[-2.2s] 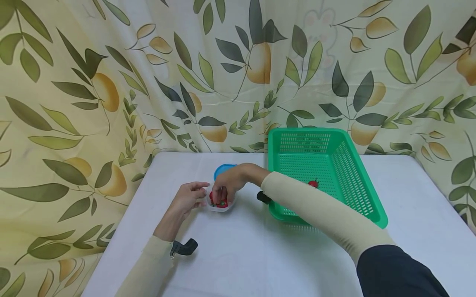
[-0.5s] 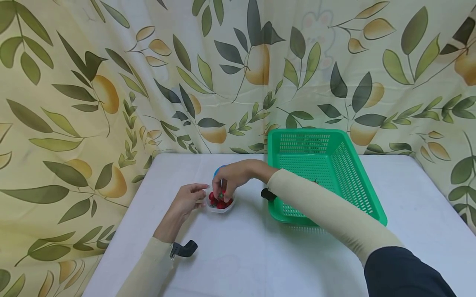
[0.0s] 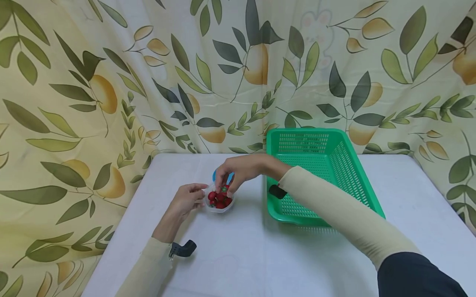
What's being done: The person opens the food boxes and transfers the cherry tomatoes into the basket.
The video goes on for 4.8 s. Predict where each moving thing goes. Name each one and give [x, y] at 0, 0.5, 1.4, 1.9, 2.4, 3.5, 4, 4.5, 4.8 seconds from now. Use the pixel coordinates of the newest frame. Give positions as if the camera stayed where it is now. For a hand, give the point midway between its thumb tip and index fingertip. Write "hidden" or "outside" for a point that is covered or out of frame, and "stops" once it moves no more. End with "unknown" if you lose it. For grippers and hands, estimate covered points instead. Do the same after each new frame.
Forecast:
red cherry tomato: [224, 191] [234, 183] [261, 177] [273, 174] [286, 173] [300, 172] [291, 192] stops
right hand: [231, 193] [241, 188] [266, 181] [280, 177] [292, 175] [308, 168] [297, 167] [284, 168] [273, 169]

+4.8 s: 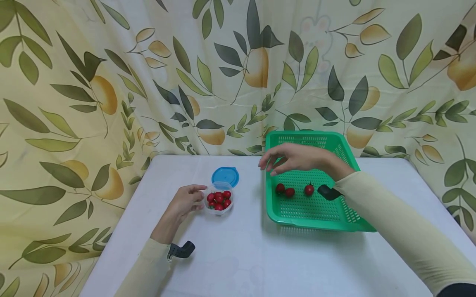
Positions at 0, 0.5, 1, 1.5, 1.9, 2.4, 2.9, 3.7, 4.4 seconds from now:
right hand: [273, 171] [251, 179] [234, 188] [228, 195] [225, 200] [222, 204] [223, 208] [222, 203] [224, 195]

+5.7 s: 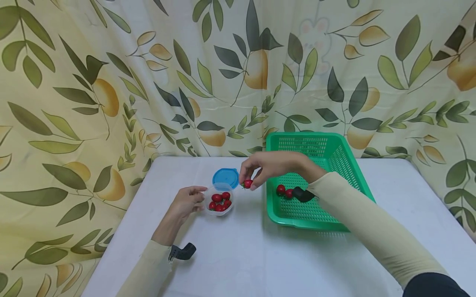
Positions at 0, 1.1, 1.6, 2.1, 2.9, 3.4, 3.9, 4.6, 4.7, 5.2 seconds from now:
red cherry tomato: [247, 183] [294, 180] [305, 177] [336, 221] stops
right hand: [253, 186] [300, 182] [311, 179] [309, 172] [276, 178] [254, 184] [240, 192] [228, 200] [227, 201] [226, 206]

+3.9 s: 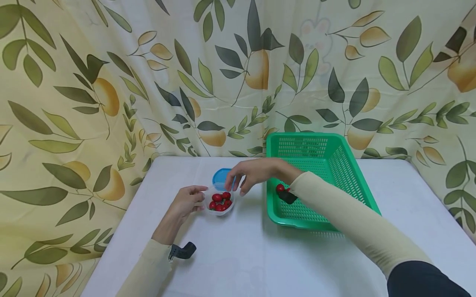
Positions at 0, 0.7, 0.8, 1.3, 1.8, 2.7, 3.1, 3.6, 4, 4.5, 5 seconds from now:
red cherry tomato: hidden hidden hidden hidden hidden hidden [218, 200] [222, 196] [236, 192] [253, 190] [268, 186]
right hand: [241, 193] [228, 200] [227, 201] [227, 206] [229, 207] [228, 207] [226, 200] [230, 197] [242, 194] [260, 191] [274, 187]

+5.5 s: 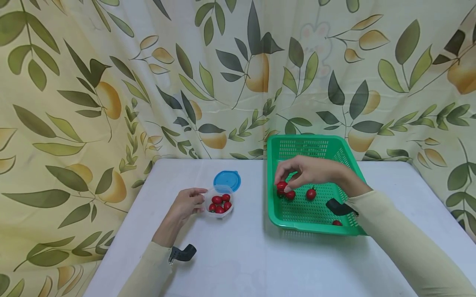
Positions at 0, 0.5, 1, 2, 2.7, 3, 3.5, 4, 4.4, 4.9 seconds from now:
red cherry tomato: [282, 186] [294, 185] [302, 185] [300, 202] [300, 202] hidden hidden hidden hidden hidden
right hand: [289, 187] [301, 187] [311, 187] [297, 185] [258, 188] [246, 189] [234, 193] [227, 199] [225, 201] [224, 203]

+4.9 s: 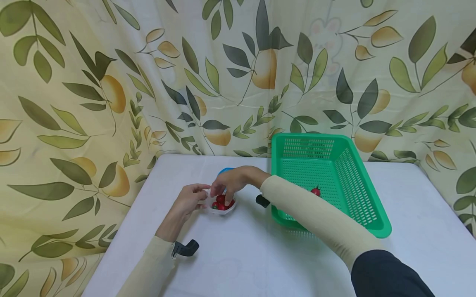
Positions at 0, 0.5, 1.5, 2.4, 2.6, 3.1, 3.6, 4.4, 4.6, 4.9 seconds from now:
pair of red cherry tomatoes: [220, 199] [220, 199] [219, 198] [217, 193] [217, 194] [227, 193] [237, 188] [258, 184] [266, 183] [277, 182]
right hand: [227, 201] [229, 200] [227, 201] [224, 198] [225, 197] [234, 197] [243, 192] [266, 185] [273, 186] [284, 185]

